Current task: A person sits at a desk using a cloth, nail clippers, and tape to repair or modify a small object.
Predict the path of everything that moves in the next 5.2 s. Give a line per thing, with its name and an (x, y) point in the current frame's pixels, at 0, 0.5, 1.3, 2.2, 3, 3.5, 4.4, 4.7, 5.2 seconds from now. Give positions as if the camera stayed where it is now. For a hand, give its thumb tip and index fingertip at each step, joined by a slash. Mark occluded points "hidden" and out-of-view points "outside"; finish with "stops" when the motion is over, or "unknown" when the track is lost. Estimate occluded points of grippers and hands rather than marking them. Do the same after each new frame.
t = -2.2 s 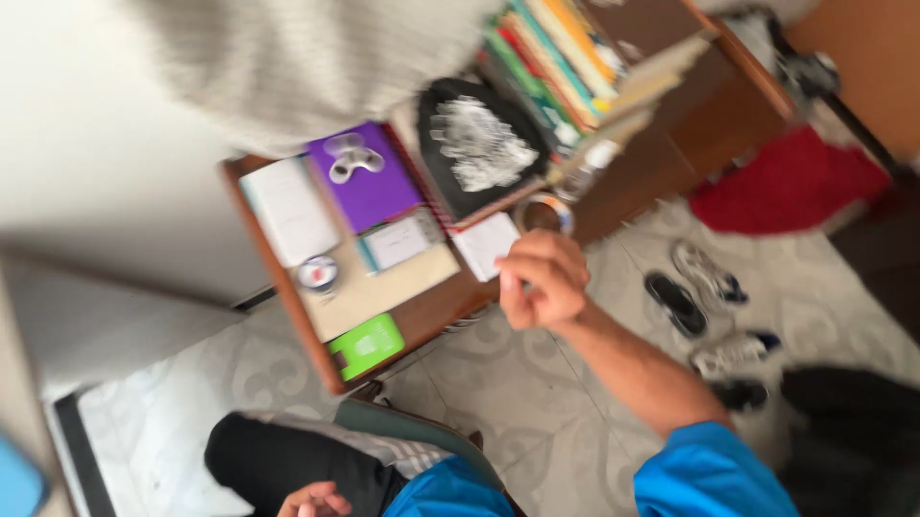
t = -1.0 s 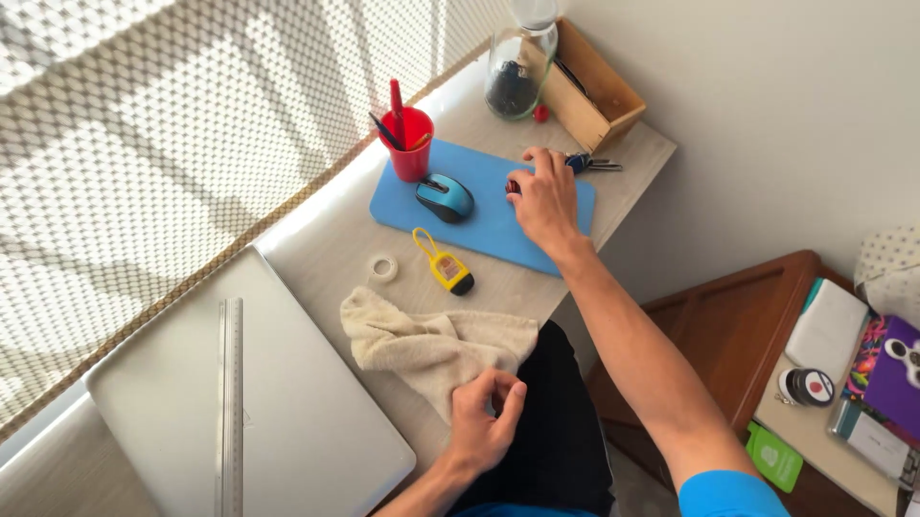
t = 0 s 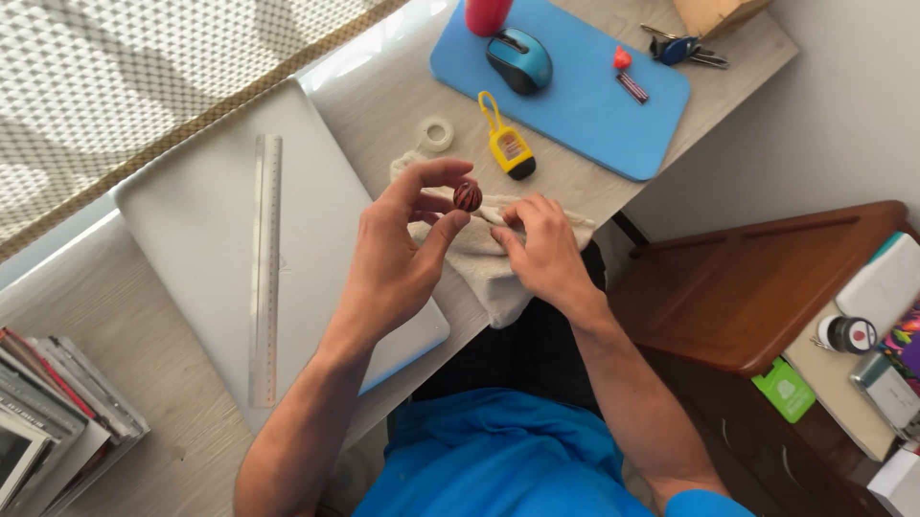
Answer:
cream cloth: (489, 256) (503, 258) (492, 231) (497, 229) (498, 230) (496, 228) stops
small dark red striped ball: (467, 195) (515, 224) hidden hidden (555, 228) (557, 227) (563, 224) (552, 221) (544, 228)
left hand: (472, 212)/(469, 165) (511, 235)/(512, 221) (516, 244)/(526, 232) (543, 241)/(537, 221) (542, 236)/(543, 204) (542, 236)/(541, 205) (548, 241)/(546, 213) (535, 229)/(537, 202) (531, 228)/(533, 199)
right hand: (488, 231)/(504, 223) (525, 229)/(523, 215) (505, 261)/(519, 229) (529, 240)/(542, 226) (544, 237)/(548, 219) (544, 240)/(557, 213) (551, 233)/(563, 216) (545, 229)/(546, 207) (532, 237)/(542, 217)

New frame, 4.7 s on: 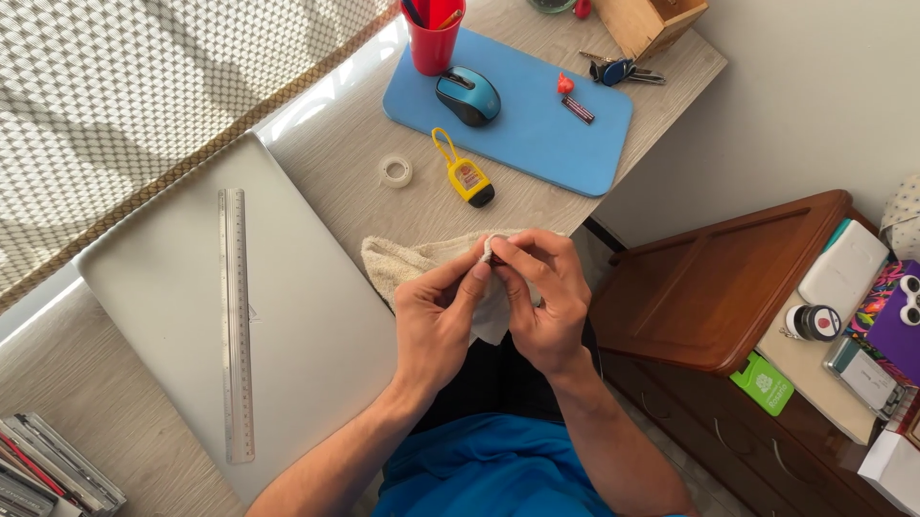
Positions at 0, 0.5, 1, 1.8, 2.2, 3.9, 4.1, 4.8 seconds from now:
cream cloth: (457, 258) (455, 258) (452, 256) (451, 255) (484, 272) hidden (448, 281) (460, 271)
small dark red striped ball: (497, 254) (492, 261) hidden hidden (584, 248) outside outside outside
left hand: (488, 261)/(488, 234) (485, 260)/(485, 231) (470, 257)/(478, 234) (477, 256)/(481, 232) (492, 268)/(501, 254) unknown
right hand: (498, 259)/(495, 239) (487, 268)/(493, 248) (477, 267)/(473, 265) (479, 266)/(480, 252) (585, 258)/(600, 235) outside outside (562, 115)/(572, 77)

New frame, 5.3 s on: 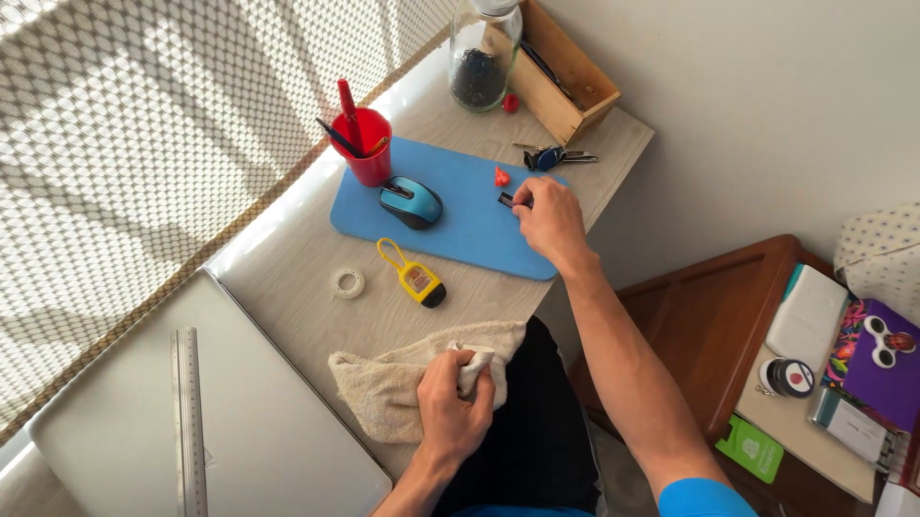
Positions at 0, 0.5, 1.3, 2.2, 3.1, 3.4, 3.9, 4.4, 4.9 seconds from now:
cream cloth: (414, 379) (423, 390) (435, 412) (439, 414) (441, 382) (457, 375) stops
small dark striped rectangular clip: (512, 203) (493, 338) (451, 397) (460, 378) (865, 414) (806, 450) (775, 421) (760, 407) (770, 418)
left hand: (484, 366)/(478, 369) (453, 354)/(453, 355) (459, 392)/(453, 380) (451, 386)/(469, 376) (456, 379)/(452, 366) (450, 374)/(440, 363) (445, 366)/(432, 364) (451, 368)/(437, 369) (450, 371)/(438, 370)
right hand: (517, 208)/(517, 207) (493, 341)/(496, 326) (461, 404)/(474, 392) (463, 384)/(448, 385) (861, 429)/(879, 426) (816, 457)/(832, 454) (781, 440)/(779, 422) (764, 425)/(762, 408) (763, 429)/(775, 411)

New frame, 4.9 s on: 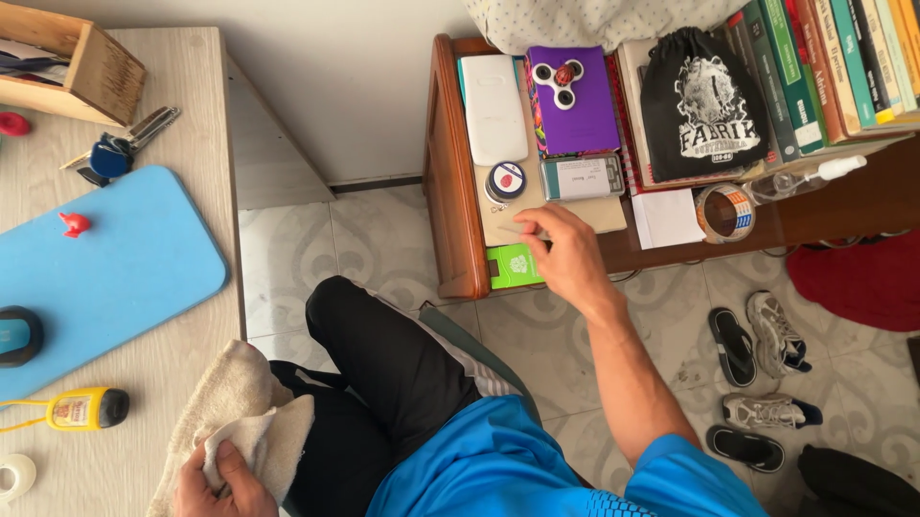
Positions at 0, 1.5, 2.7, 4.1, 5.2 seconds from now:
cream cloth: (237, 424) (241, 414) (179, 515) outside outside
small dark striped rectangular clip: (515, 230) (561, 147) (555, 163) stops
small orange-red figurine: (75, 224) (75, 224) (75, 224) hidden outside
left hand: (219, 437)/(213, 442) (221, 440)/(205, 442) (220, 455)/(216, 450) outside outside
right hand: (521, 239)/(517, 219) (579, 149)/(563, 141) (135, 270)/(116, 276) outside outside

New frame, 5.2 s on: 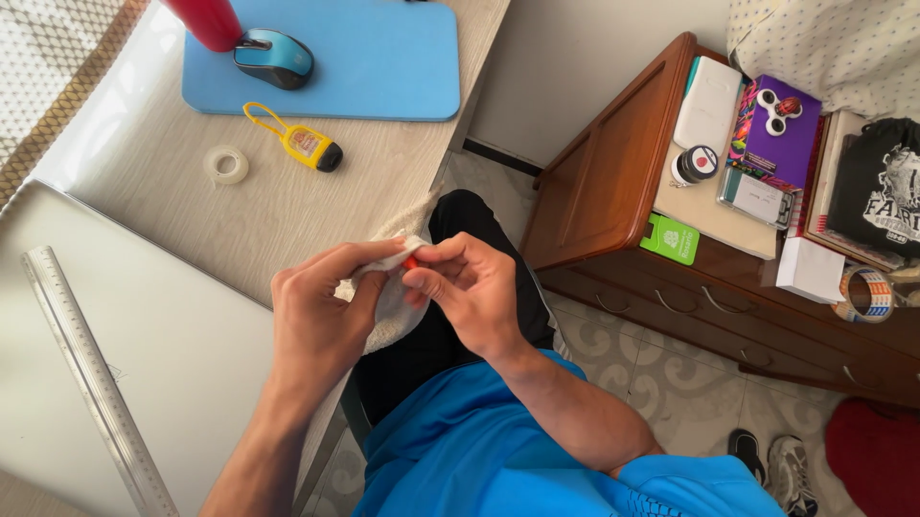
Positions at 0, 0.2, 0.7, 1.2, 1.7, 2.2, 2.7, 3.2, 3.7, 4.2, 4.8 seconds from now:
cream cloth: (391, 280) (388, 288) (378, 313) (385, 311) (382, 312) (388, 311) (390, 312) (394, 314) (384, 313) (379, 304) (386, 296)
small orange-red figurine: (411, 263) (400, 262) (409, 254) (413, 263) (405, 260) (408, 254) (409, 250) (407, 261) (414, 256) (422, 263) (427, 247)
left hand: (386, 265)/(403, 250) (379, 254)/(391, 243) (416, 269)/(407, 237) (408, 253)/(414, 241) (405, 242)/(396, 228) (404, 251)/(409, 238) (417, 248)/(410, 227) (414, 270)/(408, 222) (400, 257)/(392, 240) (423, 273)/(417, 254) (380, 239)/(376, 223)
right hand: (407, 276)/(413, 252) (404, 262)/(407, 254) (417, 259)/(417, 248) (405, 272)/(422, 250) (396, 267)/(405, 249) (400, 262)/(407, 258) (407, 259)/(414, 245) (414, 264)/(415, 251) (412, 265)/(411, 236) (425, 241)/(438, 270) (414, 265)/(439, 250)

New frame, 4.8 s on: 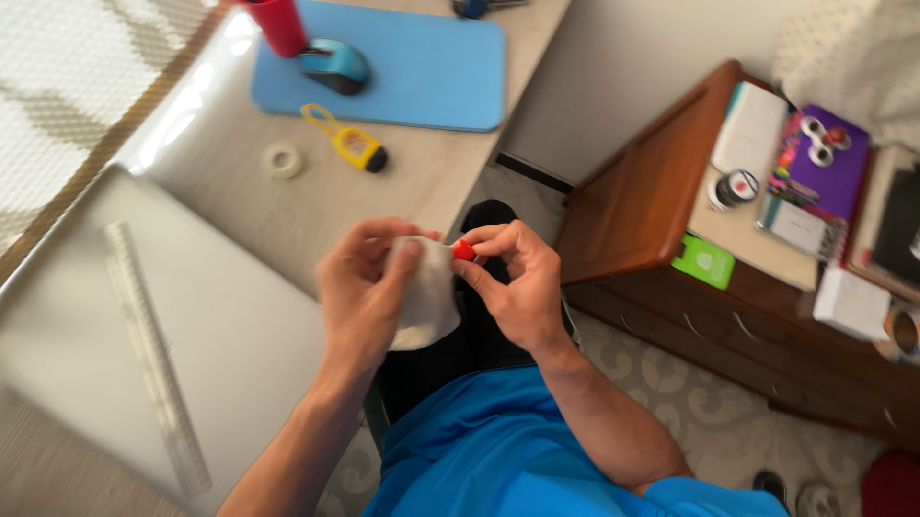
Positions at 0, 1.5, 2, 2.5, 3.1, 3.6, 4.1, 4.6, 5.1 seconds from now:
cream cloth: (423, 294) (431, 210) (437, 216) (417, 219) (426, 249) (414, 236) (289, 230) (335, 258) (337, 248)
small orange-red figurine: (464, 251) (769, 239) stops
small crimson toy with white tip: hidden hidden outside outside outside outside (455, 190) (425, 239) (441, 243)
left hand: (422, 240)/(419, 225) (426, 223)/(394, 192) (437, 233)/(413, 204) (427, 236)/(390, 211) (400, 269)/(367, 253) (384, 246)/(342, 239) (118, 215)/(117, 214) (432, 239)/(434, 220) (440, 254)/(434, 229)
right hand: (450, 268)/(475, 255) (755, 249)/(787, 241) (837, 187)/(858, 181) (555, 20)/outside outside (403, 3)/outside (448, 196)/(454, 167) (418, 256)/(428, 228) (444, 258)/(441, 239)

